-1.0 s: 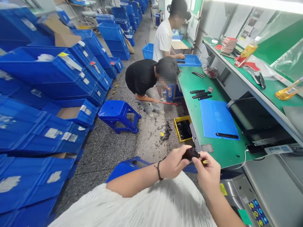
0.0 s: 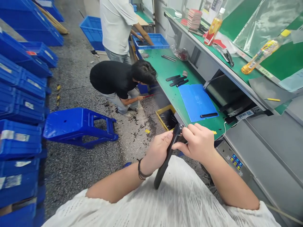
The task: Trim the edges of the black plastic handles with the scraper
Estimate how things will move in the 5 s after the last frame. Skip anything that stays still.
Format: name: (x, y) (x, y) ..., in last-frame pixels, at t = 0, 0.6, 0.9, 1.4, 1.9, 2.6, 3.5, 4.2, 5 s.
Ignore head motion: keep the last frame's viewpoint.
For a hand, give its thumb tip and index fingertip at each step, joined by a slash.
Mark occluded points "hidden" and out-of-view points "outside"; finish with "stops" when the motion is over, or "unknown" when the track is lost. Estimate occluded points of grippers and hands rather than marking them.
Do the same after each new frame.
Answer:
black plastic handle: (168, 151) (165, 144) (165, 142) (169, 139) (173, 134) (169, 125) (173, 134) (177, 144) (178, 144)
yellow-handled scraper knife: (201, 132) (187, 140) (187, 141) (189, 141) (193, 139) (194, 142) (186, 136) (193, 144) (201, 133)
right hand: (171, 146)/(189, 138) (159, 156)/(174, 146) (160, 155)/(175, 147) (165, 152)/(178, 146) (170, 146)/(182, 144) (169, 146)/(181, 146) (190, 140)/(184, 131) (171, 152)/(186, 147) (191, 136)/(194, 130)

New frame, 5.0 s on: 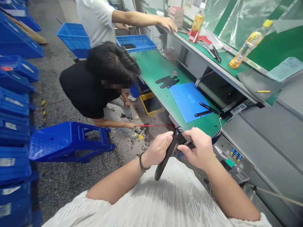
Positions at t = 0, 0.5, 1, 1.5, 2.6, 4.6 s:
black plastic handle: (168, 154) (172, 153) (174, 145) (171, 132) hidden (209, 98)
yellow-handled scraper knife: (190, 140) (203, 135) (196, 145) (189, 149) (188, 131) (239, 79)
drink bottle with yellow cap: (249, 45) (249, 45) (249, 45) (249, 45) (249, 45) (236, 72)
left hand: (171, 135)/(173, 146) (176, 135)/(176, 146) (177, 121)/(178, 134) (171, 109)/(173, 121) unknown
right hand: (179, 145)/(183, 137) (179, 141)/(193, 140) (170, 156)/(183, 148) (162, 165)/(179, 155) (183, 133)/(185, 135) (218, 89)/(225, 77)

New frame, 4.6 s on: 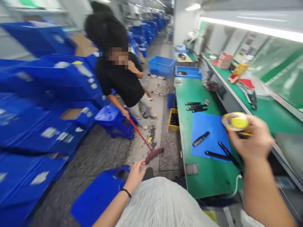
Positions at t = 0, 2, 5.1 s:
yellow-handled scraper knife: (246, 134) (145, 169) hidden
drink bottle with yellow cap: (236, 122) outside hidden
left hand: (143, 169)/(144, 163) outside unknown
right hand: (216, 133)/(228, 123) (139, 175)/(141, 170) unknown

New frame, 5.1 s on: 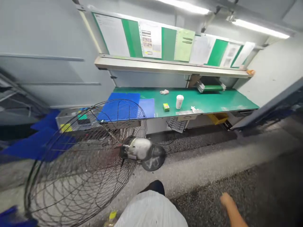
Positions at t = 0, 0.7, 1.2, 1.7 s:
yellow-handled scraper knife: hidden hidden (185, 103) (179, 100)
drink bottle with yellow cap: hidden hidden (175, 117) (180, 105)
crumpled white tissue: (195, 110) (195, 110) (184, 104) (178, 100)

